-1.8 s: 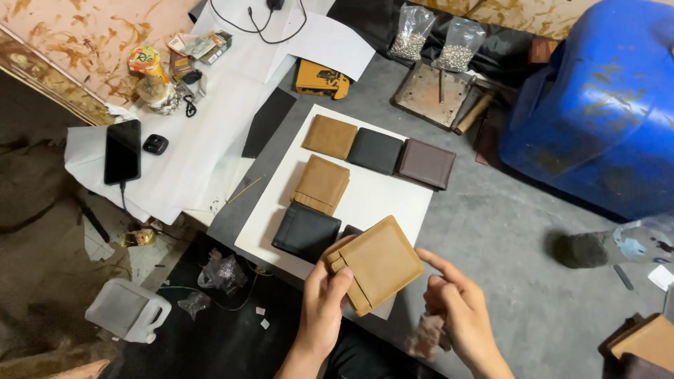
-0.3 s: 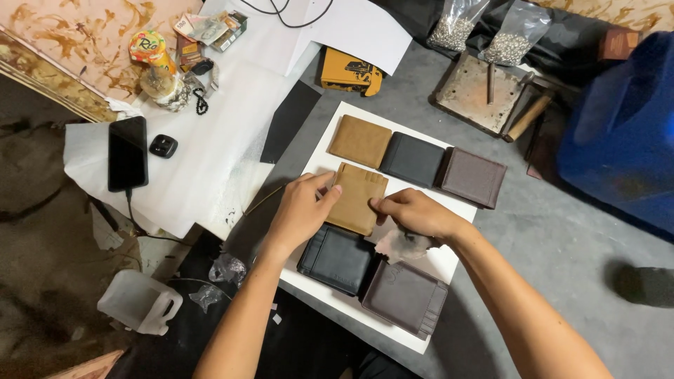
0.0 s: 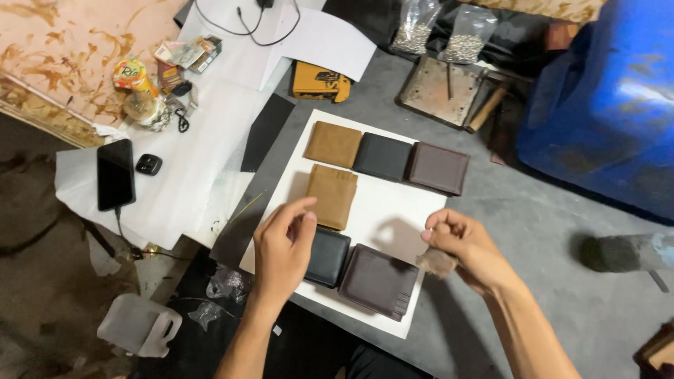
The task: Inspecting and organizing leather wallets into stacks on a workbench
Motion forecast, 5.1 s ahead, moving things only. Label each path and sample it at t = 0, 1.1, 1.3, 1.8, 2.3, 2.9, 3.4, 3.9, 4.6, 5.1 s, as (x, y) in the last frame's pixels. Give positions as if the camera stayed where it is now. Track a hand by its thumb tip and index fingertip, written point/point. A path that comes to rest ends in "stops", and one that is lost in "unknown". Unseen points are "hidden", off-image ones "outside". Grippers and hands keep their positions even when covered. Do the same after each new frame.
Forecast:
small beige wiping cloth: (436, 262) outside outside outside (571, 361) outside (591, 376) (606, 350) (634, 365) outside
plain dark brown leather wallet: hidden outside outside outside outside (559, 370) (565, 367) (542, 357) (540, 369) (529, 360)
left hand: (310, 215)/(315, 201) outside (652, 368)/outside (591, 348)/(616, 348) (565, 341)/(592, 326) (536, 326)/(563, 306) (533, 346)/(592, 338) (538, 358)/(559, 335) (517, 334)/(542, 313) (497, 327)/(541, 319)
right hand: (422, 237)/(423, 233) outside outside outside outside outside outside outside/(588, 343) outside/(612, 362) outside

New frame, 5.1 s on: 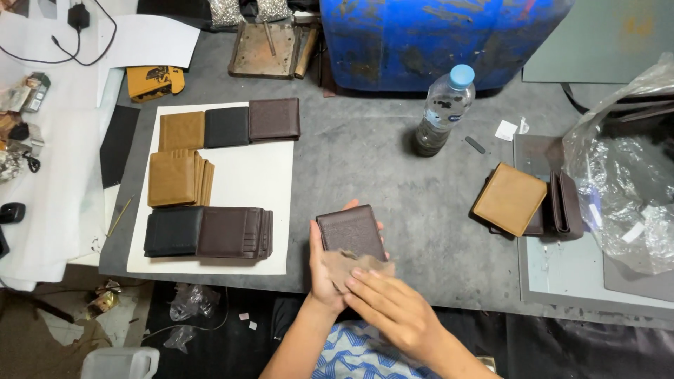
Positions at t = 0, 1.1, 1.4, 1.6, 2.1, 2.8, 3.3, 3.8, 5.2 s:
small beige wiping cloth: (353, 266) (430, 258) (438, 229) (355, 251) (429, 229) (368, 216) (372, 255) (352, 266) (394, 214)
plain dark brown leather wallet: (352, 239) (385, 274) (376, 256) (372, 240) (365, 236) (374, 267) (364, 252) (341, 219) (367, 253)
left hand: (315, 222)/(357, 203) (375, 248)/(415, 256) (343, 234)/(392, 236) (337, 233)/(391, 230) (321, 226)/(389, 238) (348, 242)/(387, 230) (330, 220)/(398, 238) (301, 206)/(361, 193) (345, 217)/(353, 228)
right hand: (358, 309)/(348, 295) (418, 227)/(409, 226) (440, 242)/(441, 210) (384, 278)/(352, 263) (456, 231)/(437, 219) (357, 293)/(352, 246) (372, 294)/(361, 278) (370, 310)/(349, 298) (390, 274)/(385, 228)

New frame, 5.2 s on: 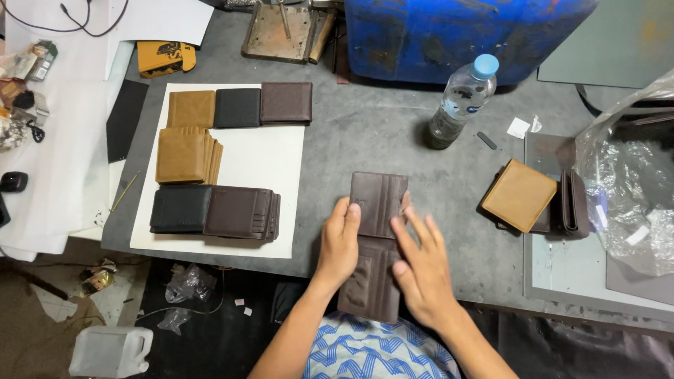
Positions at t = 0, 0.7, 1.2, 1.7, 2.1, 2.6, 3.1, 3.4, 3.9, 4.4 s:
small beige wiping cloth: (404, 205) (376, 249) (370, 229) (405, 234) hidden hidden hidden (390, 260) (399, 278) (410, 298)
plain dark brown leather wallet: (374, 244) (379, 230) (378, 242) (377, 240) (402, 253) (401, 242) (403, 267) (371, 227) (377, 237) (374, 243)
left hand: (354, 207)/(361, 219) (364, 215)/(362, 213) (359, 214)/(356, 227) (344, 213)/(345, 230) (385, 237)/(381, 207) (355, 219)/(337, 182) (359, 232)/(401, 207) (349, 212)/(391, 213) (350, 228)/(385, 219) (347, 224)/(392, 220)
right hand: (399, 264)/(394, 219) (395, 255)/(383, 239) (382, 251)/(373, 239) (388, 240)/(376, 234) (407, 251)/(399, 258) (414, 247)/(403, 247) (403, 253)/(418, 248) (373, 262)/(383, 234) (372, 273)/(376, 261) (396, 262)/(375, 243)

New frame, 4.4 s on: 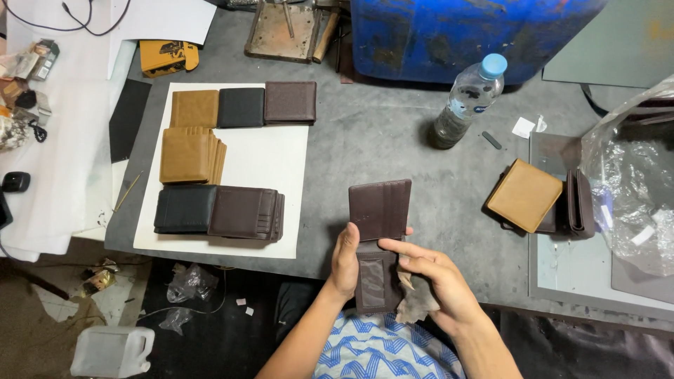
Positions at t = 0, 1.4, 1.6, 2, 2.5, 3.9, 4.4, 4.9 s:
small beige wiping cloth: (415, 298) (390, 310) (392, 300) (432, 238) (393, 254) (395, 304) (408, 288) (393, 296)
plain dark brown leather wallet: (379, 242) (373, 246) (373, 252) (378, 254) (375, 232) (380, 227) (350, 206) (334, 230)
left hand: (352, 223)/(396, 220) (351, 219)/(361, 222) (351, 218)/(364, 210) (357, 220)/(362, 217) (346, 207)/(364, 188) (330, 214)/(339, 206) (334, 212)/(343, 198) (372, 235)/(340, 188)
right hand: (401, 261)/(379, 243) (383, 272)/(370, 248) (398, 266)/(387, 243) (441, 238)/(439, 229) (346, 313)/(350, 250) (393, 256)/(374, 268) (416, 238)/(418, 235) (361, 261)/(368, 230)

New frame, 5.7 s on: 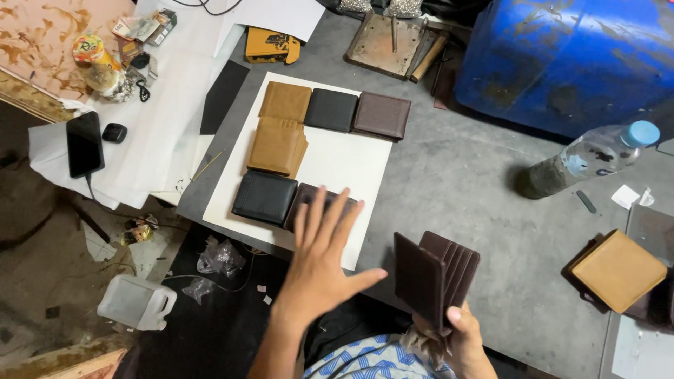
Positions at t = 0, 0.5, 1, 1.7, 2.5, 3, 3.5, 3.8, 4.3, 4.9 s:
small beige wiping cloth: (423, 344) hidden hidden hidden hidden hidden hidden hidden hidden (433, 323)
plain dark brown leather wallet: (434, 279) (444, 262) (450, 236) stops
dark brown wallet with card slots: (316, 208) (327, 199) (413, 274) (417, 291) (423, 277) (431, 282) (433, 282) (431, 293) (411, 287) (411, 270)
left hand: (389, 274)/(363, 198) (345, 232)/(335, 165) (396, 239)/(420, 267) (411, 272)/(446, 304) (401, 267)/(434, 295) (406, 269)/(436, 283) (410, 270)/(439, 310) (418, 278)/(444, 314) (389, 249)/(419, 248) (381, 275)/(375, 261)
right hand: (451, 310)/(435, 299) (448, 286)/(453, 243) (453, 260)/(461, 248) (445, 277)/(456, 260) (441, 311)/(444, 315) (431, 310)/(428, 276) (454, 298)/(456, 279) (466, 290)/(475, 266) (405, 336)/(427, 292) (429, 282)/(425, 271)

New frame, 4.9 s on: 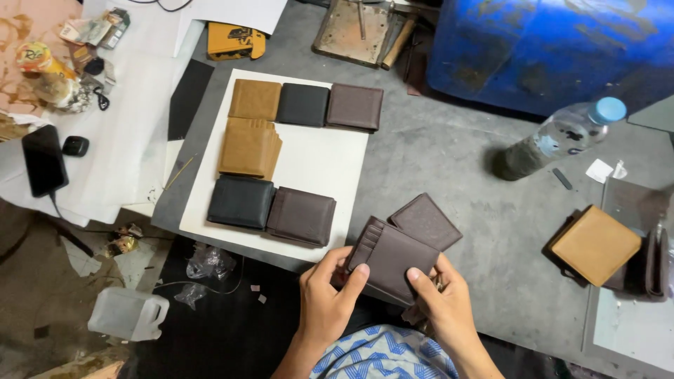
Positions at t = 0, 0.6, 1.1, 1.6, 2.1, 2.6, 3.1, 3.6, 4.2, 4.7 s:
small beige wiping cloth: (418, 310) hidden hidden (422, 313) (417, 234) (399, 248) (382, 261) (414, 282) (388, 293) (409, 250)
plain dark brown leather wallet: (425, 223) (425, 223) (432, 225) (405, 253) (391, 243) (407, 251) (372, 250) (391, 257) (366, 245) (355, 221)
dark brown wallet with card slots: (393, 260) (304, 210) stops
left hand: (362, 268)/(357, 254) (280, 235)/(263, 214) (356, 247)/(366, 240) (383, 245)/(397, 235) (367, 223)/(394, 201) (372, 219)/(381, 246) (332, 219)/(386, 191) (387, 263)/(379, 199) (324, 256)/(356, 193) (328, 225)/(333, 208)
right hand: (411, 269)/(407, 259) (353, 224)/(360, 208) (422, 245)/(451, 217) (442, 252)/(431, 305) (364, 289)/(387, 230) (432, 237)/(428, 209) (362, 306)/(382, 268) (378, 290)/(399, 233) (368, 292)/(377, 242) (390, 238)/(386, 220)

